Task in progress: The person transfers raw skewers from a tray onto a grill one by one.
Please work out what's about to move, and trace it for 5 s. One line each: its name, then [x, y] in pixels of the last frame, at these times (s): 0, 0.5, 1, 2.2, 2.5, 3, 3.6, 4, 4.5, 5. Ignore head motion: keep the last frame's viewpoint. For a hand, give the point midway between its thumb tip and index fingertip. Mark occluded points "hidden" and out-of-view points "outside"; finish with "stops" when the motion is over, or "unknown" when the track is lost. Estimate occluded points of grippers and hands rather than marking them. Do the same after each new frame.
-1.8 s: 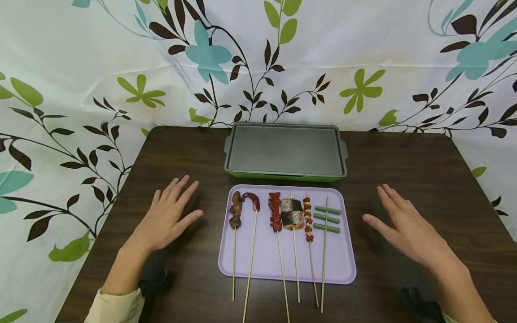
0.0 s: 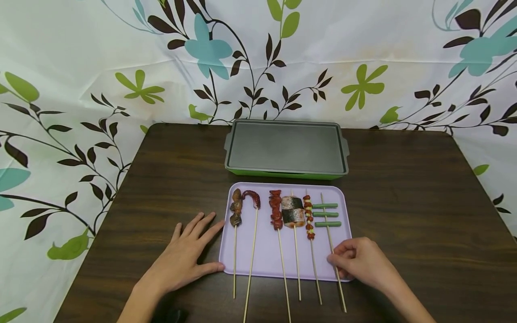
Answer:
green bean skewer: [327, 225] [330, 225] [332, 215] [331, 154] [331, 154] [330, 151] stops
right hand: [331, 264] [333, 265] [337, 256] [334, 180] [334, 179] [333, 176] [333, 175] [341, 181] [339, 239] [312, 265]

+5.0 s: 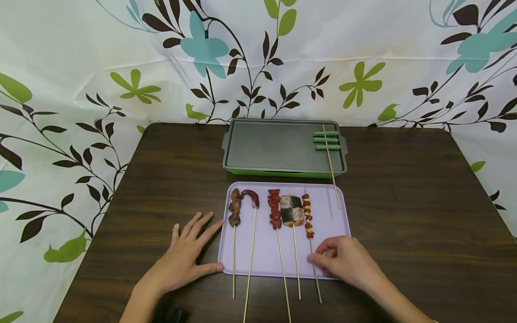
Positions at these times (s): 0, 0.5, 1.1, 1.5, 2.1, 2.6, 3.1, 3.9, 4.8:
red and yellow chunk skewer: [309, 232] [311, 231] [317, 231] [316, 226] [319, 187] [313, 163] [311, 157] stops
right hand: [311, 264] [312, 263] [320, 264] [321, 261] [322, 220] [313, 186] [312, 177] [316, 181] [315, 238]

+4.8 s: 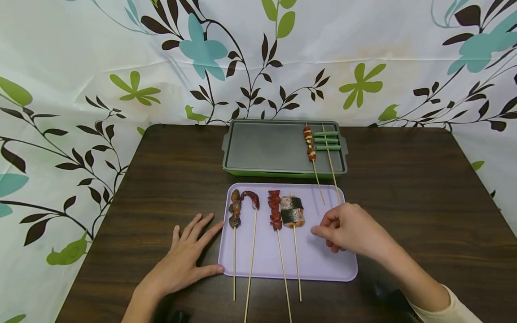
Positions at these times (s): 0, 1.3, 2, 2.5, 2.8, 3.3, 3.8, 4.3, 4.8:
fish piece skewer: [293, 219] [294, 219] [294, 219] [295, 219] [296, 220] [296, 219] [293, 213] [297, 190] [302, 166]
right hand: [316, 238] [295, 267] [296, 268] [298, 266] [299, 268] [301, 270] [301, 266] [303, 240] [305, 207]

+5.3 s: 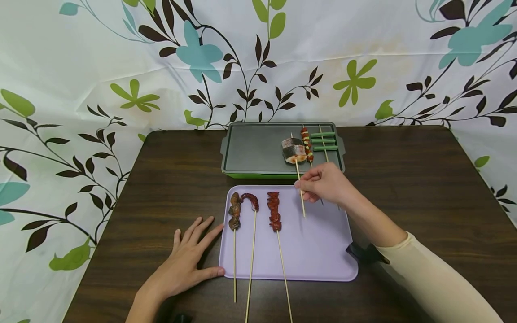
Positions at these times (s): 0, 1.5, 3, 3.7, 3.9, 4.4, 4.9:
right hand: [297, 189] [295, 180] [301, 222] [288, 275] [284, 279] [284, 279] [293, 274]

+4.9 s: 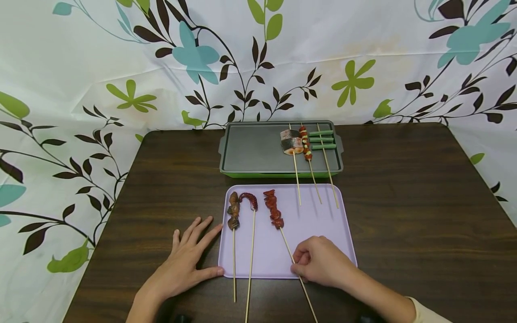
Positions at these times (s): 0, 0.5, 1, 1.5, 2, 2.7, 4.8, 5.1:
red meat skewer: [278, 223] [278, 223] [277, 223] [276, 221] [281, 202] [285, 171] [275, 150] [275, 150]
right hand: [292, 273] [292, 274] [291, 275] [290, 275] [293, 257] [292, 220] [275, 185] [275, 185]

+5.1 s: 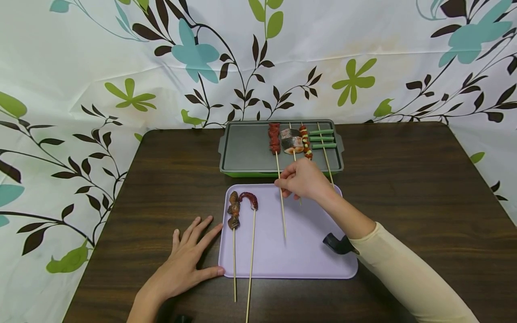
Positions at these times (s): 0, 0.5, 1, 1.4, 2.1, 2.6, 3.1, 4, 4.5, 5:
right hand: [275, 185] [276, 187] [277, 187] [279, 191] [286, 220] [290, 250] [279, 257] [252, 263] [247, 263] [251, 263]

